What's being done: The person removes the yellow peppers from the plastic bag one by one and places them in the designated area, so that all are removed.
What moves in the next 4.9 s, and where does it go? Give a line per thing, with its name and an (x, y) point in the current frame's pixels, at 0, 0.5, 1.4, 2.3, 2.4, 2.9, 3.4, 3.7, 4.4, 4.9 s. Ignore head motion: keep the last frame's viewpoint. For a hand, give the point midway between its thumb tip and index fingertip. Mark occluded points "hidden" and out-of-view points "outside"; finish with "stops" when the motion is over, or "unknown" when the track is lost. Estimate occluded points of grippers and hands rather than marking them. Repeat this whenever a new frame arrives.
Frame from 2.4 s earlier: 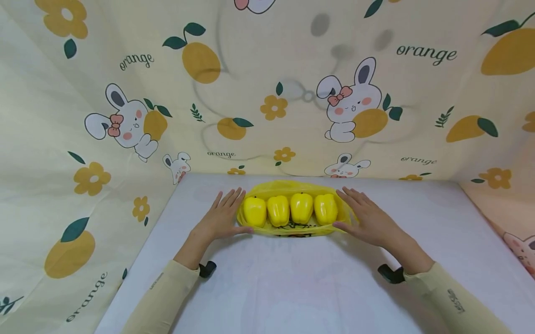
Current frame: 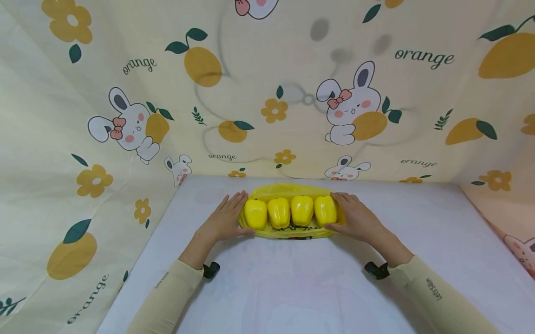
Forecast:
yellow bell pepper: (325, 210) (327, 207) (340, 204) (366, 202) (368, 202) (374, 206) stops
right hand: (333, 211) (335, 208) (348, 204) (372, 203) (375, 204) (380, 207) stops

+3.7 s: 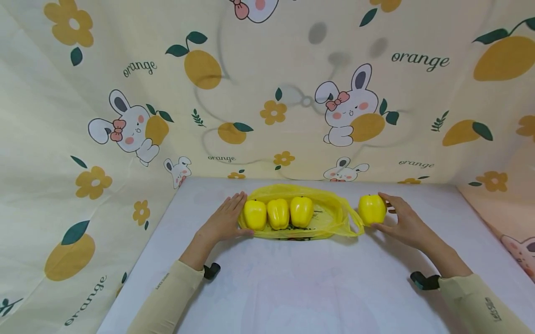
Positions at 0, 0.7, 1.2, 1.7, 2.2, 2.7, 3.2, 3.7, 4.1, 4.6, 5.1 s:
right hand: (379, 210) (380, 208) (380, 209) (382, 208) (378, 205) (365, 205) (348, 206) (336, 209) (327, 209) (318, 209) (312, 210)

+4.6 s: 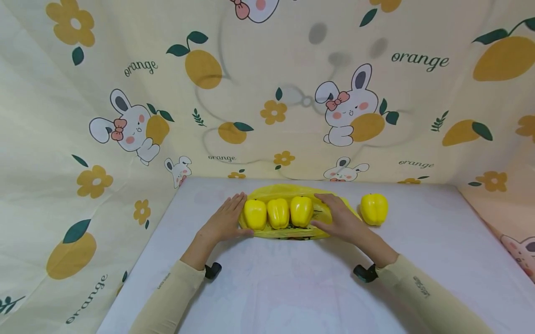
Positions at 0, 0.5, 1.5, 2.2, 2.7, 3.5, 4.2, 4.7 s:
yellow bell pepper: (302, 211) (302, 211) (301, 210) (302, 210) (307, 207) (322, 206) (345, 204) (365, 204)
right hand: (318, 209) (312, 210) (308, 209) (311, 210) (315, 208) (330, 208) (353, 206) (373, 205)

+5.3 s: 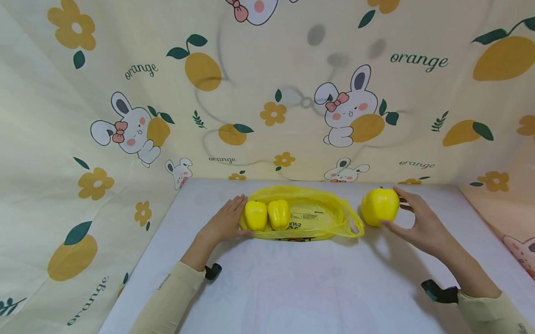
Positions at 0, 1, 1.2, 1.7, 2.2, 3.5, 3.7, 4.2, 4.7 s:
yellow bell pepper: (384, 204) (405, 203) (407, 204) (406, 208) (403, 210) stops
right hand: (392, 206) (415, 203) (416, 205) (413, 208) (410, 209) (411, 209) (409, 207) (398, 204) (377, 202)

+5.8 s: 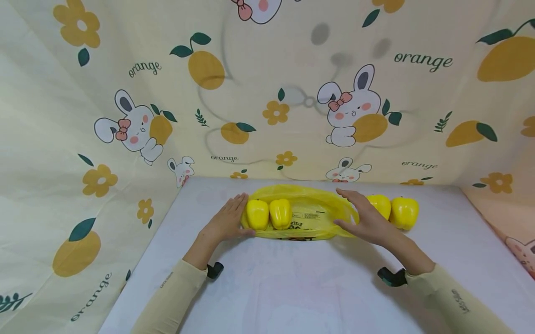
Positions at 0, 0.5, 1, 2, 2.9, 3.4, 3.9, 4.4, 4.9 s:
yellow bell pepper: (281, 213) (281, 213) (281, 213) (281, 213) (280, 214) (280, 214) (283, 212) (289, 209) (297, 208)
right hand: (340, 206) (327, 208) (313, 211) (293, 212) (287, 211) (288, 212) (291, 212) (297, 209) (305, 209)

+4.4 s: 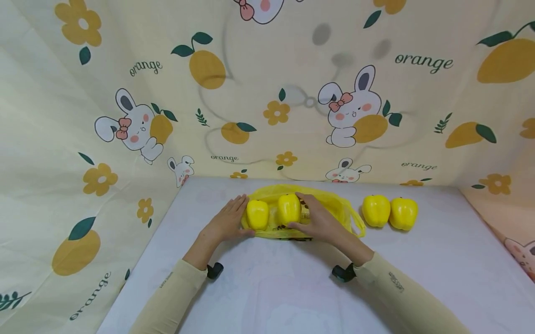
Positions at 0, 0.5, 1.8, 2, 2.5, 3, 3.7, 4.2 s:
yellow bell pepper: (289, 209) (297, 208) (332, 208) (338, 209) (355, 208) (372, 206) (398, 201) (414, 199)
right hand: (297, 209) (306, 209) (340, 210) (347, 210) (364, 211) (381, 208) (405, 202) (422, 200)

